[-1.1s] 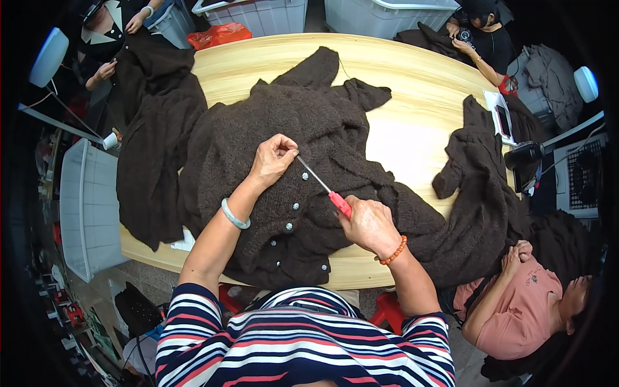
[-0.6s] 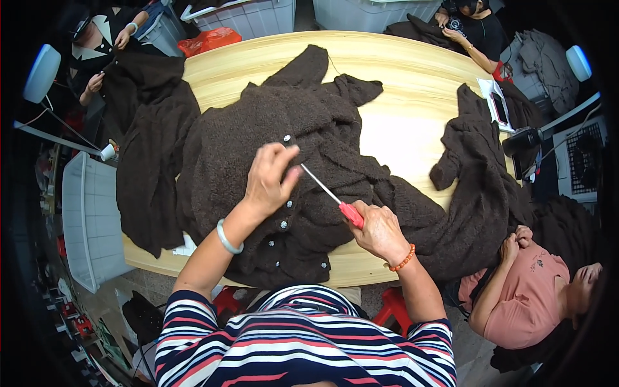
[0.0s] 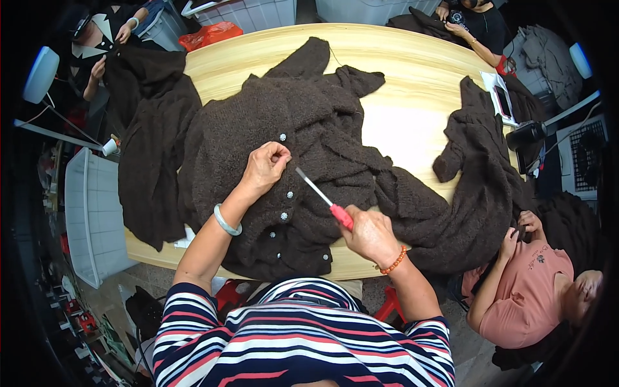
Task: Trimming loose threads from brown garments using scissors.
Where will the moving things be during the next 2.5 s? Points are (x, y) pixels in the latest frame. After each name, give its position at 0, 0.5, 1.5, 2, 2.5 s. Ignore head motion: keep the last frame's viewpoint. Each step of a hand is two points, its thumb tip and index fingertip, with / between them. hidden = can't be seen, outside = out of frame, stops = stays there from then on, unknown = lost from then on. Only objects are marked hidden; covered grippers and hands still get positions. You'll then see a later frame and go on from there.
red-handled scissors: (332, 205) (341, 228) (327, 246) (337, 235) (348, 225)
brown buttoned knit cardigan: (266, 150) (269, 149) (266, 150) (238, 157) (219, 155)
left hand: (287, 157)/(284, 155) (287, 191)/(288, 187) (283, 205)/(276, 201) (201, 161)/(197, 159) (277, 235)/(264, 217)
right hand: (341, 227)/(348, 220) (354, 242)/(359, 236) (341, 263)/(345, 257) (346, 250)/(347, 239) (354, 241)/(360, 233)

